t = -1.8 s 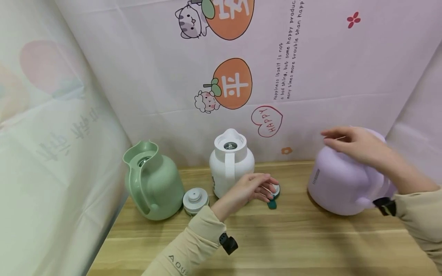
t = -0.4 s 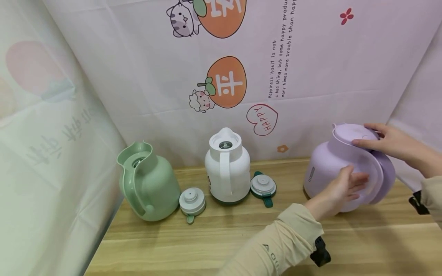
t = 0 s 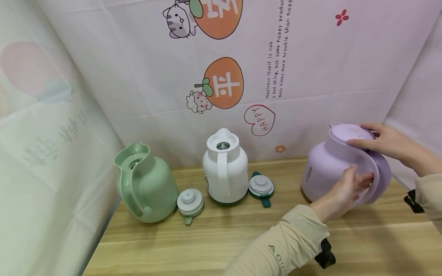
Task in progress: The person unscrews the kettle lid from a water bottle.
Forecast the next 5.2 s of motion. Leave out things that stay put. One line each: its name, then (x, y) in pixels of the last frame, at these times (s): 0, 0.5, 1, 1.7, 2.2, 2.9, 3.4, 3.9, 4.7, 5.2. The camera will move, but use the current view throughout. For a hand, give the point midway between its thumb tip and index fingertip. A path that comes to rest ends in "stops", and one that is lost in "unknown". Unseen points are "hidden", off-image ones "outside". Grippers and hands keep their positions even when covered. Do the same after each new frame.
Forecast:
purple thermos kettle: (340, 173) (339, 173) (338, 173) (337, 174) (333, 176) (327, 177) (322, 178) (311, 177) stops
purple kettle lid: (350, 134) (350, 134) (349, 135) (348, 136) (340, 136) (332, 137) (323, 137) (310, 136) (307, 138) (310, 140)
left hand: (372, 171) (367, 168) (360, 168) (353, 165) (351, 170) (347, 170) (340, 166) (325, 162) (319, 167) (324, 170)
right hand: (361, 131) (361, 132) (356, 133) (354, 132) (345, 130) (335, 133) (324, 132) (311, 131) (310, 133) (314, 136)

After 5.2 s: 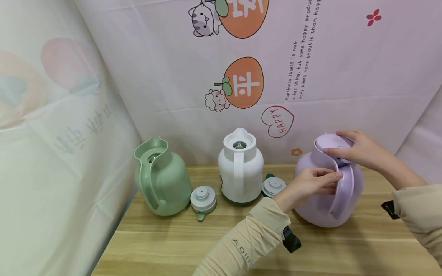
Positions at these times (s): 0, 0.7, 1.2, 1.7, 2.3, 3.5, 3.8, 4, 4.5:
right hand: (337, 140) (340, 145) (342, 146) (341, 147) (342, 148) (338, 141) (336, 142) stops

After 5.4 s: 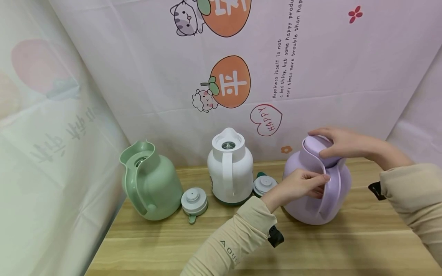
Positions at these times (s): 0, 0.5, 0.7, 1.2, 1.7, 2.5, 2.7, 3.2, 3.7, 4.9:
right hand: (317, 143) (322, 140) (321, 141) (322, 139) (324, 142) (329, 141) (328, 139) (324, 143) stops

